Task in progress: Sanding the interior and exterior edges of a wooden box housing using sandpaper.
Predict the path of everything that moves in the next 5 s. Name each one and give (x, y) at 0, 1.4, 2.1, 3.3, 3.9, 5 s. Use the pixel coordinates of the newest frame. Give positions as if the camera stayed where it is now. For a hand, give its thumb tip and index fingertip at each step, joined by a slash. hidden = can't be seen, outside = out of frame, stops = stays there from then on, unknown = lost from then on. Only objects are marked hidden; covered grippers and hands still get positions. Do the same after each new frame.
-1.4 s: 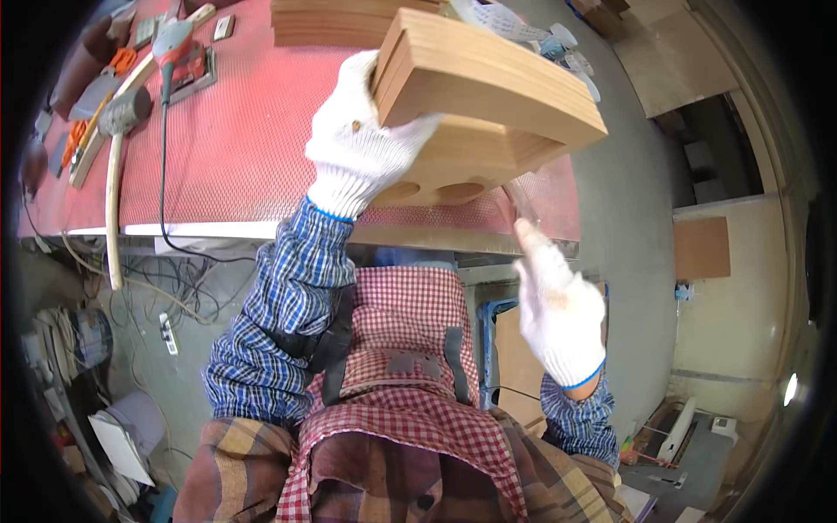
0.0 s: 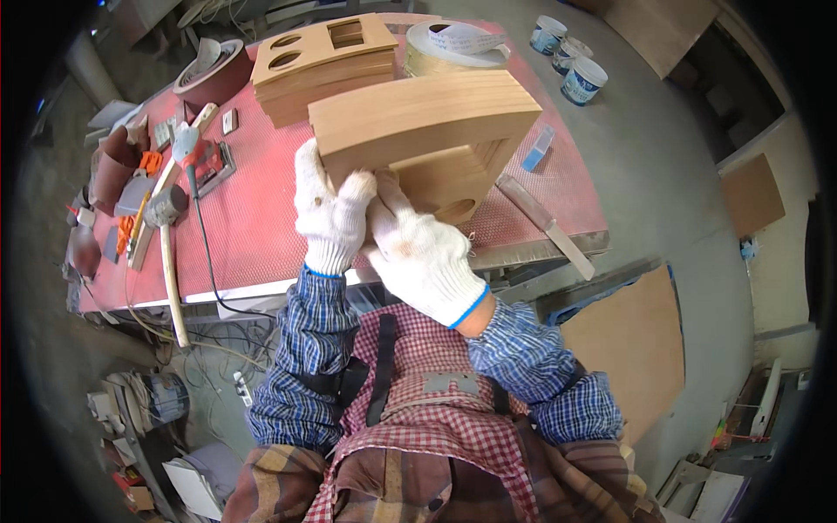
stack of curved wooden panels with cutouts: (425, 144) (409, 146) (391, 146) (421, 141) (420, 148) (401, 145)
folded reddish-brown sandpaper: (385, 179) (394, 177) (424, 168) (386, 194) (472, 164) (363, 185)
left hand: (368, 176)/(334, 137) (335, 174)/(297, 149) (304, 178)/(304, 167) (358, 190)/(327, 154) (366, 190)/(328, 151) (312, 177)/(314, 163)
right hand: (382, 243)/(393, 222) (415, 215)/(416, 198) (417, 208)/(420, 188) (407, 234)/(415, 237) (455, 207)/(453, 198) (380, 257)/(381, 226)

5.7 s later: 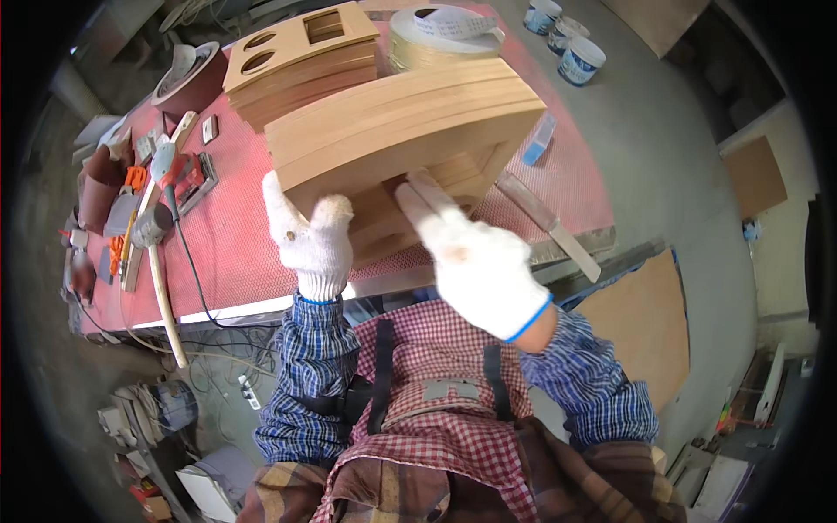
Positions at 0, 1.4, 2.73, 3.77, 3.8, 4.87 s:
stack of curved wooden panels with cutouts: (399, 154) (421, 143) (373, 158) (387, 140) (386, 136) (400, 142)
folded reddish-brown sandpaper: (403, 187) (436, 193) (449, 174) (441, 166) (453, 155) (388, 188)
left hand: (328, 207)/(296, 176) (392, 190)/(329, 152) (300, 198)/(273, 169) (308, 195)/(289, 174) (305, 193)/(287, 174) (327, 196)/(290, 161)
right hand: (442, 234)/(429, 202) (434, 234)/(443, 236) (432, 217)/(427, 195) (431, 203)/(425, 187) (427, 203)/(425, 188) (436, 243)/(435, 236)

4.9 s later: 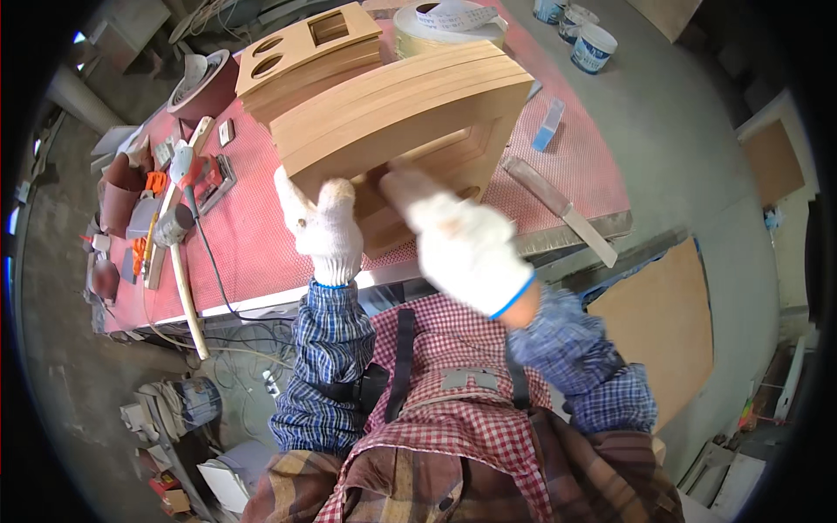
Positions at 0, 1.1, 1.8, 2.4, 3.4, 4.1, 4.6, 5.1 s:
stack of curved wooden panels with cutouts: (399, 137) (415, 148) (364, 146) (370, 143) (387, 148) (430, 152) (403, 176) (408, 168)
folded reddish-brown sandpaper: (390, 179) (515, 271) (581, 158) (588, 167) (580, 183) stops
left hand: (335, 190)/(299, 161) (368, 165)/(322, 146) (264, 179)/(269, 161) (288, 189)/(278, 171) (314, 220)/(312, 208) (325, 214)/(306, 191) (371, 209)/(335, 177) (345, 200)/(335, 197)
right hand: (437, 228)/(436, 221) (522, 310)/(520, 269) (569, 176)/(577, 153) (580, 178)/(581, 154) (455, 199)/(461, 144) (480, 166)/(473, 146) (475, 166)/(463, 138) (473, 173)/(469, 161)

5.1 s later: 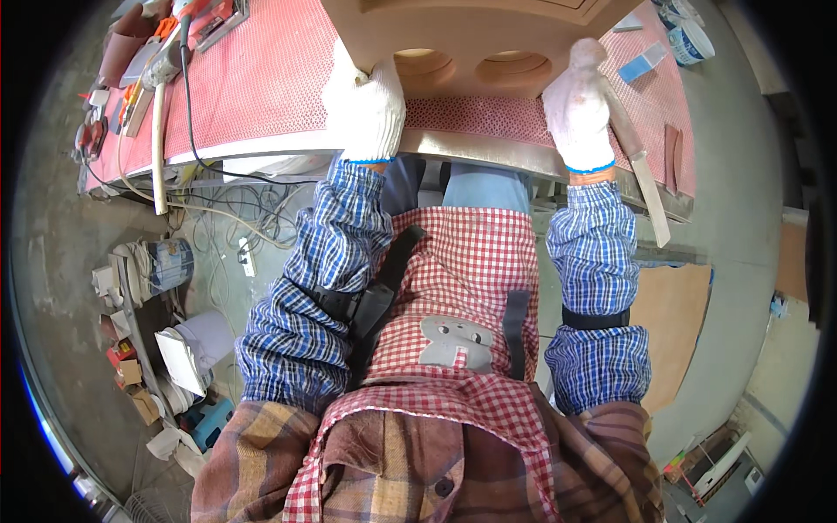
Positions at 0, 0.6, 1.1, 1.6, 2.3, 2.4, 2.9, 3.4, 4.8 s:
stack of curved wooden panels with cutouts: (477, 42) (473, 37) (441, 46) (392, 21) (403, 10) (395, 2) outside (499, 19) (494, 11)
left hand: (378, 51)/(365, 44) (379, 50)/(365, 37) (371, 49)/(358, 46) (357, 59)/(350, 46) (339, 72)/(339, 48) (339, 67)/(334, 47) (370, 113)/(366, 83) (418, 118)/(399, 58) (406, 124)/(370, 39)
right hand: (552, 85)/(553, 69) (522, 47)/(532, 47) (519, 47)/(525, 54) (522, 48)/(524, 53) (509, 44)/(524, 24) (507, 47)/(532, 22) (512, 72)/(531, 46) (531, 95)/(533, 88) (539, 94)/(571, 59)

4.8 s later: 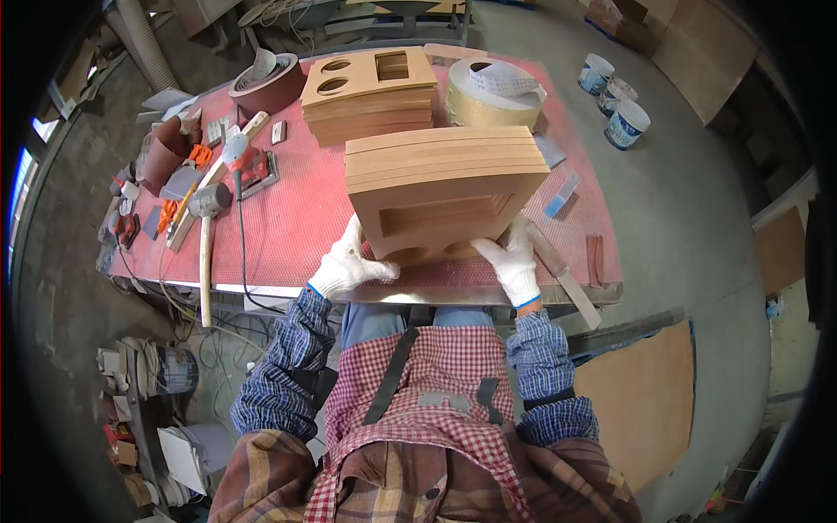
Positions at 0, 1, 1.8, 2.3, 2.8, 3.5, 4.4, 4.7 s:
stack of curved wooden panels with cutouts: (442, 194) (398, 147) (387, 131) stops
left hand: (396, 275)/(369, 214) (366, 205)/(361, 169) (355, 182)/(349, 158) (499, 330)/(506, 309) (442, 391)/(431, 401) (523, 435)/(519, 427) (503, 341)/(498, 336) (460, 293)/(457, 288)
right hand: (476, 242)/(496, 210) (443, 180)/(452, 165) (447, 130)/(464, 126) (525, 103)/(519, 98) (694, 99)/(683, 87) (670, 199)/(654, 192) (524, 414)/(525, 413) (529, 352)/(537, 346)

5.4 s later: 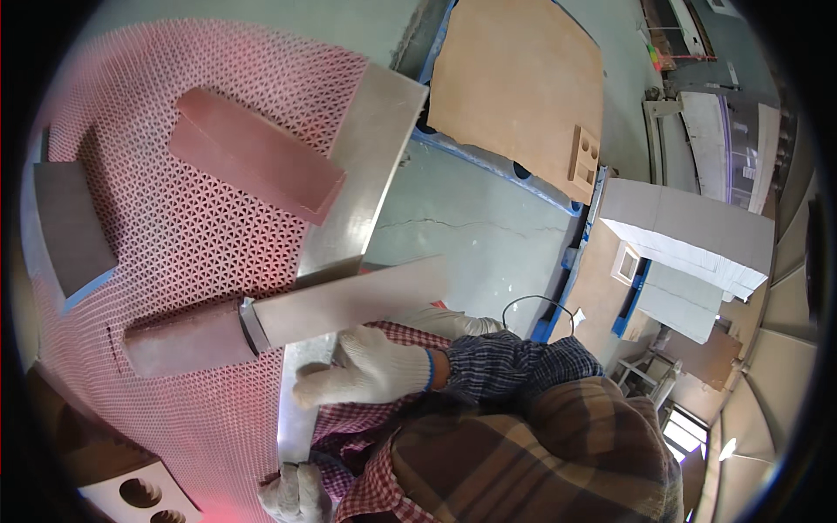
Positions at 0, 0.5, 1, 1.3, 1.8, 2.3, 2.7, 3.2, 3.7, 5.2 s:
left hand: (307, 475)/(308, 466) (308, 474)/(307, 471) (293, 460)/(304, 464) (284, 451)/(293, 458) (301, 456)/(261, 449) (294, 450)/(287, 448) (326, 452)/(310, 453) (349, 450)/(322, 440) unknown
right hand: (306, 394)/(297, 353) (315, 405)/(299, 361) (301, 385)/(281, 345) (263, 356)/(256, 307) (268, 372)/(242, 337) (305, 402)/(284, 390) (363, 365)/(339, 356) (421, 355)/(424, 352) unknown

